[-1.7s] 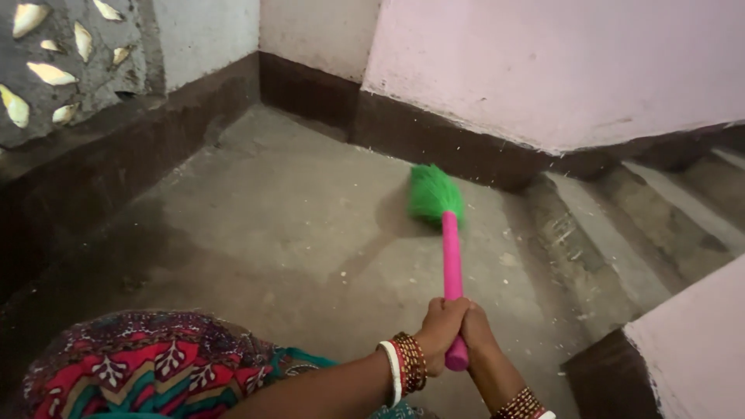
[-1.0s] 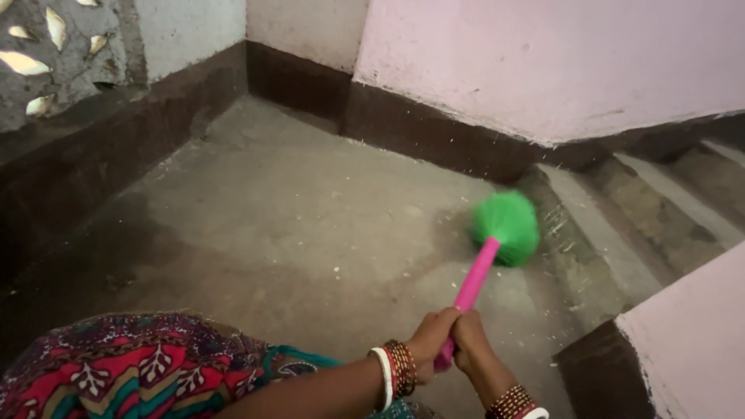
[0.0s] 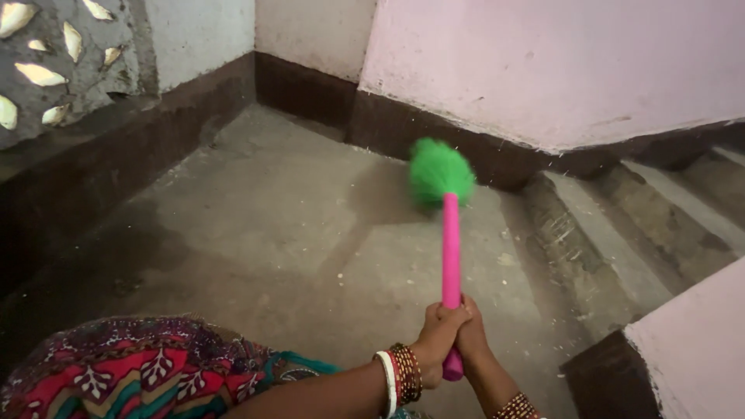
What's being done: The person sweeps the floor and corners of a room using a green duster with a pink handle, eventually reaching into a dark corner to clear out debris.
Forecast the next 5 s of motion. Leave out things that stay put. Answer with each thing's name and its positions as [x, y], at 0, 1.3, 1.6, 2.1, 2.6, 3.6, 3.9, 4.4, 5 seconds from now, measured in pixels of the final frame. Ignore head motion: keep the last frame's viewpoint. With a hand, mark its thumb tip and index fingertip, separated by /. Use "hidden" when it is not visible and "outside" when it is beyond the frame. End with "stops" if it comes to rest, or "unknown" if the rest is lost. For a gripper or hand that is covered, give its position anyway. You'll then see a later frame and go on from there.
green broom with pink handle: [451, 228] [435, 225] [464, 259] [462, 249] [448, 244] [434, 215] [448, 242] [386, 226] [447, 232]
left hand: [466, 310]/[452, 305] [453, 315]/[440, 311] [463, 313]/[462, 325] [442, 284]/[423, 277] [449, 294]/[451, 307] [441, 303]/[449, 302] [446, 307]/[454, 315] [411, 309]/[422, 303] [435, 304]/[444, 311]
right hand: [446, 307]/[445, 297] [434, 313]/[434, 298] [447, 316]/[440, 316] [442, 297]/[431, 298] [437, 304]/[427, 307] [438, 305]/[429, 297] [438, 309]/[429, 312] [412, 309]/[404, 302] [436, 306]/[432, 303]

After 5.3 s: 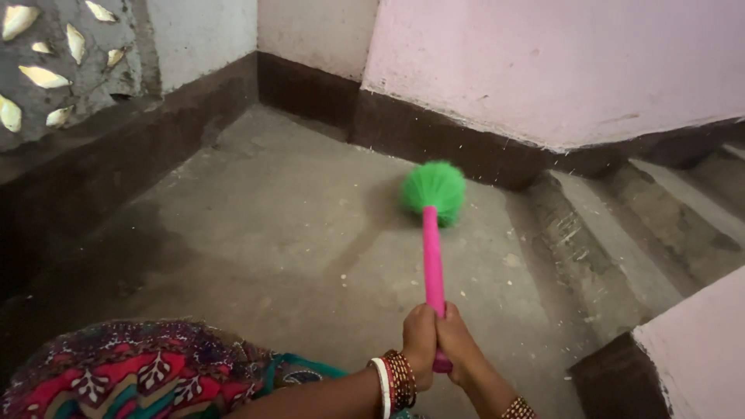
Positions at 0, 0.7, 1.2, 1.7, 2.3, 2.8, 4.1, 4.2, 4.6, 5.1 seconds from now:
green broom with pink handle: [432, 239] [405, 229] [401, 231] [410, 226] [389, 233] [361, 214] [380, 206] [385, 216] [360, 213] [371, 138]
left hand: [431, 310]/[440, 316] [433, 302]/[434, 300] [447, 299]/[444, 309] [442, 303]/[445, 310] [427, 305]/[429, 312] [417, 300]/[419, 301] [433, 282]/[432, 279] [433, 290]/[435, 285] [428, 283]/[425, 275] [430, 211]/[427, 209]
right hand: [429, 309]/[425, 307] [430, 305]/[420, 306] [429, 309]/[426, 314] [422, 314]/[420, 312] [416, 315]/[406, 315] [410, 319]/[402, 307] [426, 294]/[417, 286] [428, 297]/[420, 291] [423, 294]/[413, 289] [424, 218]/[415, 225]

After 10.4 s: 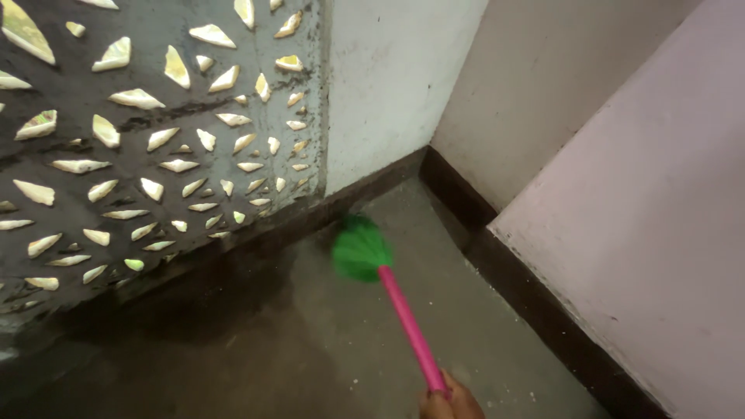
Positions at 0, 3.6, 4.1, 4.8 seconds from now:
green broom with pink handle: [397, 298] hidden hidden [304, 393]

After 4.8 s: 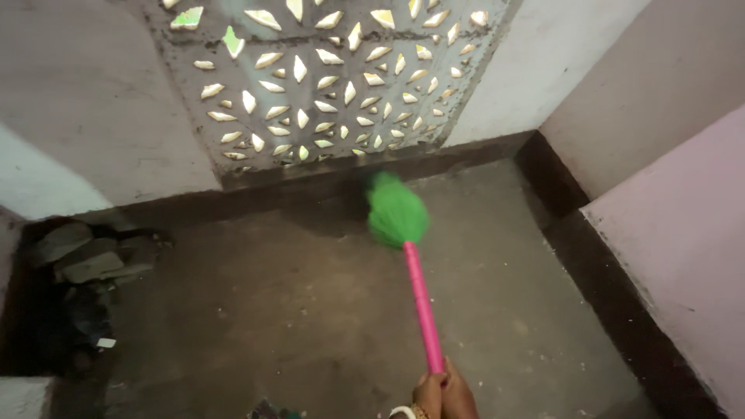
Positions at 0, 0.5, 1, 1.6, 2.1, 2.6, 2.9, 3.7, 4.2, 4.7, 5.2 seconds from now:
green broom with pink handle: [416, 272] [381, 272] [342, 280] [342, 297] [393, 306] [354, 338] [294, 310] [282, 369] [208, 354] [220, 336] [244, 292]
left hand: [441, 374]/[441, 373] [393, 339]/[400, 335] [381, 344]/[394, 350] [349, 330]/[369, 347] [396, 373]/[402, 384] unknown
right hand: [432, 371]/[441, 354] [386, 338]/[393, 331] [378, 361]/[382, 348] [354, 343]/[353, 351] [390, 377]/[394, 371] [359, 390]/[358, 387] [316, 360]/[313, 354] outside outside/[245, 401] [230, 374]/[233, 383] [252, 292]/[253, 293]

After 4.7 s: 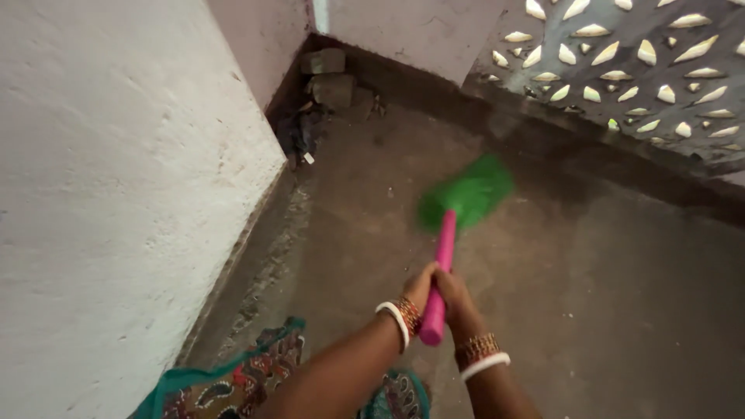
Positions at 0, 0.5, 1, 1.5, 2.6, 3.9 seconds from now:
green broom with pink handle: [447, 235] [508, 214] [550, 226] [484, 252] [381, 198] [410, 230]
left hand: [438, 265]/[446, 277] [432, 234]/[441, 241] [440, 239]/[452, 248] [477, 291]/[478, 284] [400, 286]/[386, 274] unknown
right hand: [436, 271]/[429, 279] [525, 220]/[507, 219] [546, 224]/[545, 222] [467, 270]/[463, 276] [386, 256]/[393, 245] [415, 316]/[431, 286]

